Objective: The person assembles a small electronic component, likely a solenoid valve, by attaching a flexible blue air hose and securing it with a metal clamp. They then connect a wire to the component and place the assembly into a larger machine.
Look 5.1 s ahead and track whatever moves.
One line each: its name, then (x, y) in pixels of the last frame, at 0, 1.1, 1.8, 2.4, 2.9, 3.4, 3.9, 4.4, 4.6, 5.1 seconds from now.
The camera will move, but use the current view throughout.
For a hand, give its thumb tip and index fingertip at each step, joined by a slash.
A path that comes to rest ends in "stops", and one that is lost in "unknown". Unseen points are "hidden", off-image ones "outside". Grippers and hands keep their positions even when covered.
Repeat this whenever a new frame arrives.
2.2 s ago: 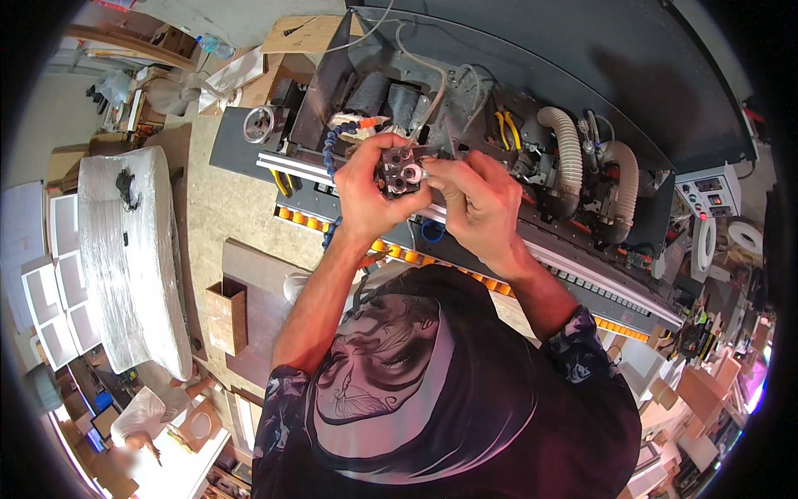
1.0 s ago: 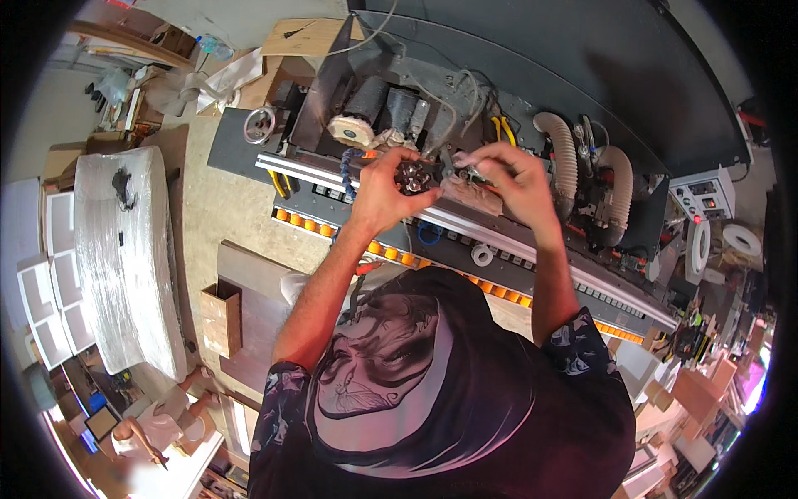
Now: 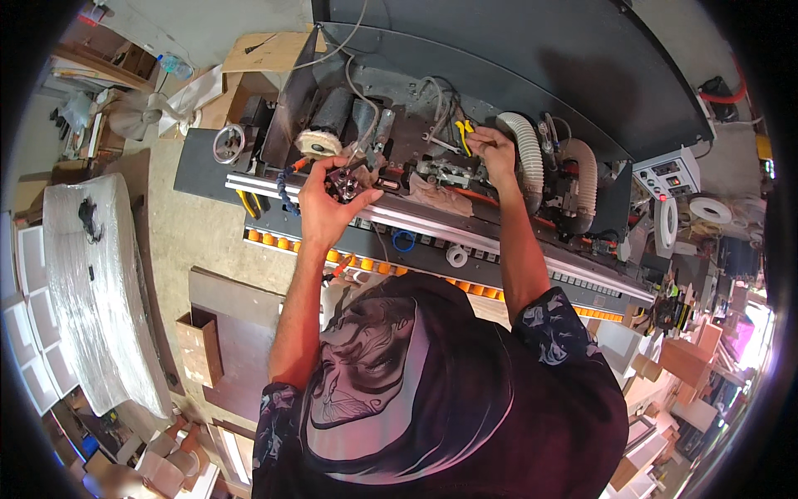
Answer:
valve block with blue flexible hoses: (345, 183) (344, 179) (414, 138) (380, 160) (382, 155) (379, 154) (354, 161) (345, 146) stops
left hand: (378, 192)/(344, 164) (317, 214)/(311, 157) (289, 202)/(293, 190) (330, 160)/(375, 152) (335, 163)/(360, 152) (333, 159)/(357, 148) (282, 161)/(362, 153) (286, 159)/(373, 142) (294, 155)/(375, 147) (289, 157)/(383, 154)
right hand: (479, 144)/(474, 130) (359, 173)/(381, 140) (428, 112)/(397, 118) (387, 116)/(372, 145) (388, 105)/(365, 137) (384, 101)/(362, 137) (359, 116)/(365, 156) (358, 121)/(359, 134) (357, 119)/(364, 138) (359, 113)/(367, 139)

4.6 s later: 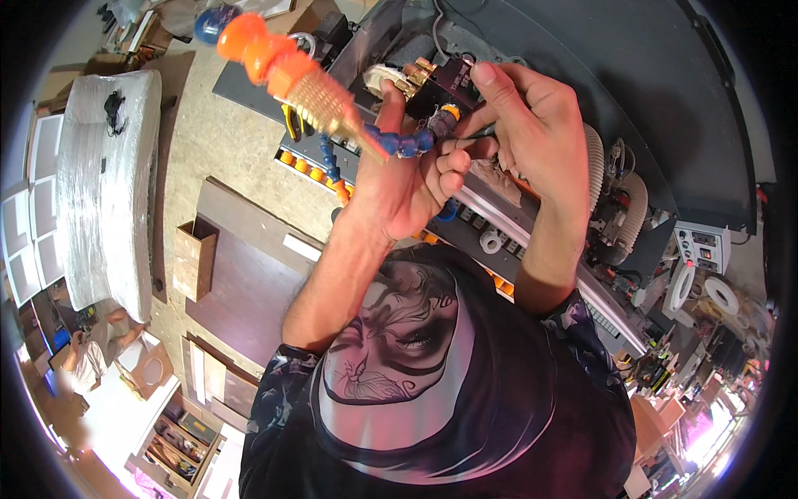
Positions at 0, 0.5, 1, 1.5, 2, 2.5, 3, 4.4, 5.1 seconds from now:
valve block with blue flexible hoses: (443, 90) (442, 89) (441, 86) (417, 91) (415, 103) (423, 106) (405, 100) (390, 105) (395, 136)
left hand: (379, 79)/(471, 103) (374, 78)/(477, 113) (372, 80)/(474, 102) (373, 79)/(420, 84) (407, 93)/(413, 74) (380, 82)/(431, 81) (381, 87)/(403, 76) (392, 90)/(388, 83) (386, 102)/(385, 102)
right hand: (477, 64)/(468, 89) (479, 59)/(469, 91) (474, 72)/(467, 81) (479, 154)/(464, 164) (448, 150)/(442, 155) (443, 154)/(441, 157) (462, 147)/(456, 143) (452, 144)/(463, 145) (406, 155)/(415, 153)

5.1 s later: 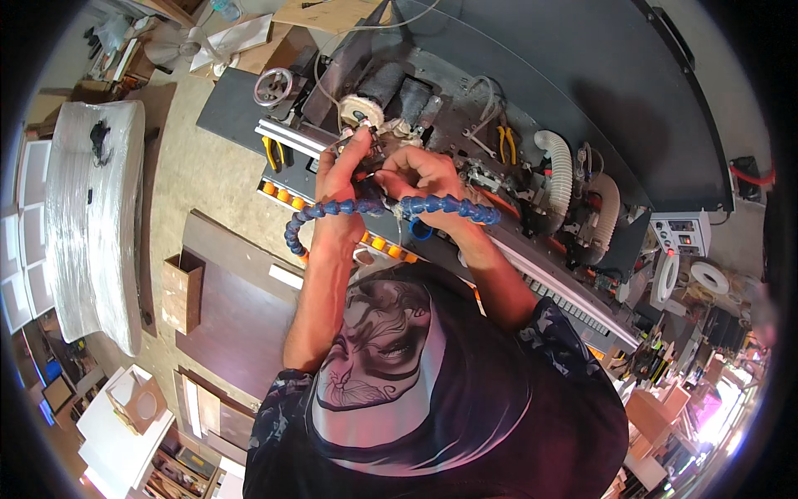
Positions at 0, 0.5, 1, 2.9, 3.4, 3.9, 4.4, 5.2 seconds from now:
valve block with blue flexible hoses: (368, 162) (337, 145) (309, 172) (316, 237) (288, 211) (282, 229) (343, 202) (353, 200)
long thin translucent air tube: (401, 24) (401, 24) (401, 24) (401, 24) (401, 24) (401, 24) (401, 24) outside
left hand: (357, 132)/(357, 131) (318, 123)/(344, 128) (290, 129)/(327, 132) (326, 262)/(297, 202) (290, 243)/(273, 175) (260, 266)/(271, 192) (315, 233)/(335, 175) (324, 221)/(336, 180)
right hand: (379, 180)/(387, 177) (484, 155)/(435, 162) (356, 202)/(343, 173) (423, 300)/(428, 271) (416, 239)/(423, 228) (458, 174)/(466, 179) (440, 179)/(445, 187) (335, 1)/outside

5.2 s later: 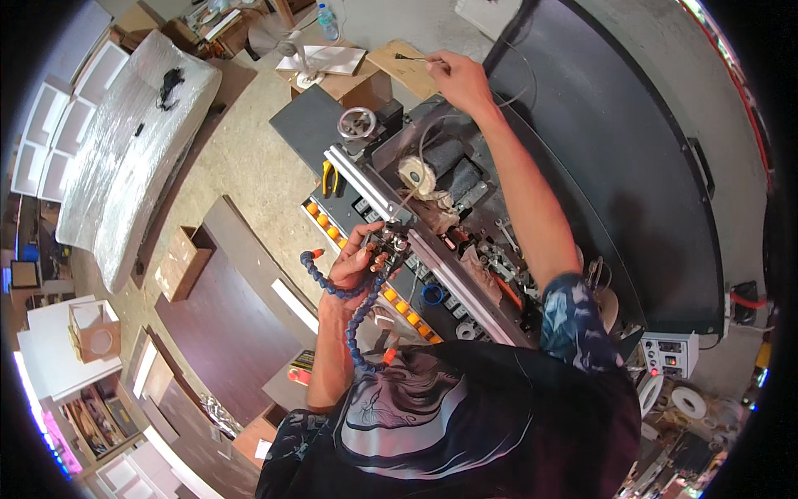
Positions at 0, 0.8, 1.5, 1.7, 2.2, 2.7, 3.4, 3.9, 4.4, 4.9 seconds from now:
valve block with blue flexible hoses: (389, 247) (377, 248) (380, 265) (372, 270) (369, 287) (374, 296) (383, 303) (388, 303) (391, 303) (383, 304)
long thin translucent air tube: (451, 65) (477, 151) (464, 248) (442, 277) (440, 255) (429, 270) (429, 279) (428, 280) (430, 280) (420, 288)
left hand: (360, 255)/(379, 225) (344, 254)/(368, 224) (352, 270)/(371, 240) (341, 278)/(365, 242) (336, 305)/(357, 258) (339, 318)/(362, 267) (354, 324)/(375, 270) (364, 324)/(380, 273) (372, 320)/(384, 274) (363, 323)/(378, 274)
right hand: (430, 71)/(433, 65) (477, 145)/(476, 137) (436, 297)/(431, 274) (436, 292)/(437, 286) (450, 273)/(443, 256) (439, 276)/(440, 270) (426, 296)/(418, 288) (425, 297)/(419, 291) stops

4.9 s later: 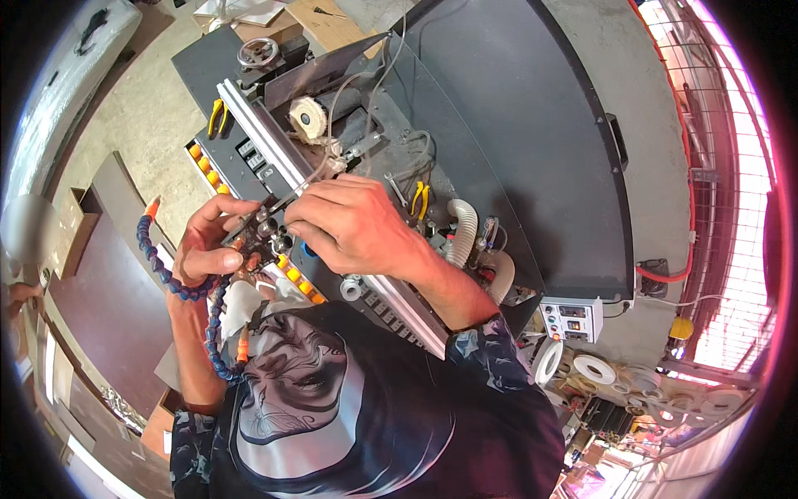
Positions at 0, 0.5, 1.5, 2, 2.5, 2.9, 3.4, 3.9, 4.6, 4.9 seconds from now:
valve block with blue flexible hoses: (262, 237) (273, 241) (276, 241) (274, 245) (281, 243) (286, 240) (276, 232) (288, 235) (288, 238) (264, 228)
long thin translucent air tube: (305, 222) (310, 225) (314, 226) (311, 226) (310, 222) (315, 220) (313, 213) (321, 221) (320, 224) (305, 201)
left hand: (238, 258)/(259, 204) (248, 259)/(265, 209) (258, 255)/(271, 212) (259, 261)/(266, 214) (274, 269)/(274, 218) (280, 265)/(279, 216) (260, 253)/(267, 204) (268, 258)/(273, 209) (268, 256)/(273, 212) (245, 248)/(256, 201)
right hand: (304, 229)/(305, 219) (309, 230)/(302, 224) (312, 228)/(306, 222) (314, 214)/(301, 206) (309, 214)/(307, 210) (313, 209)/(309, 210) (329, 215)/(314, 206) (327, 222)/(316, 219) (327, 225)/(314, 222) (312, 220)/(300, 206)

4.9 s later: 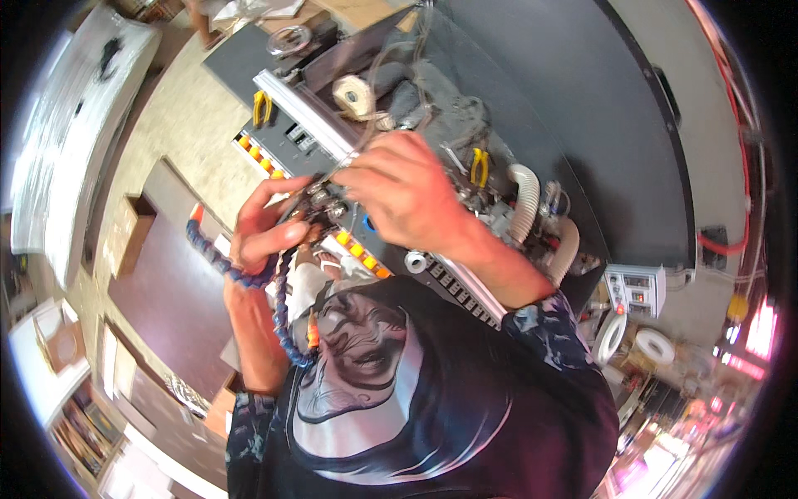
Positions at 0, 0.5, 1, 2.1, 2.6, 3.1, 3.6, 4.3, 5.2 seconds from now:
valve block with blue flexible hoses: (317, 207) (296, 197) (415, 133) (450, 122) (445, 128) (449, 129) (450, 113) (453, 117) (446, 133)
long thin translucent air tube: (355, 175) (344, 121) (440, 76) (457, 79) (450, 81) (450, 79) (459, 73) (459, 74) (455, 84)
looped grey translucent air tube: (474, 122) (474, 122) (475, 118) (495, 100) (490, 93) (490, 94) (489, 104) (483, 99) (490, 100)
left hand: (298, 228)/(306, 181) (270, 202)/(285, 167) (416, 133)/(410, 106) (453, 124)/(449, 109) (449, 127)/(442, 116) (454, 126)/(445, 116) (449, 111)/(445, 101) (452, 115)/(448, 105) (452, 130)/(446, 122)
right hand: (365, 193)/(351, 181) (487, 136)/(485, 130) (464, 120)/(465, 117) (489, 117)/(484, 112) (480, 113)/(479, 110) (481, 116)/(480, 113) (491, 123)/(485, 127) (468, 122)/(467, 124) (483, 115)/(478, 112)

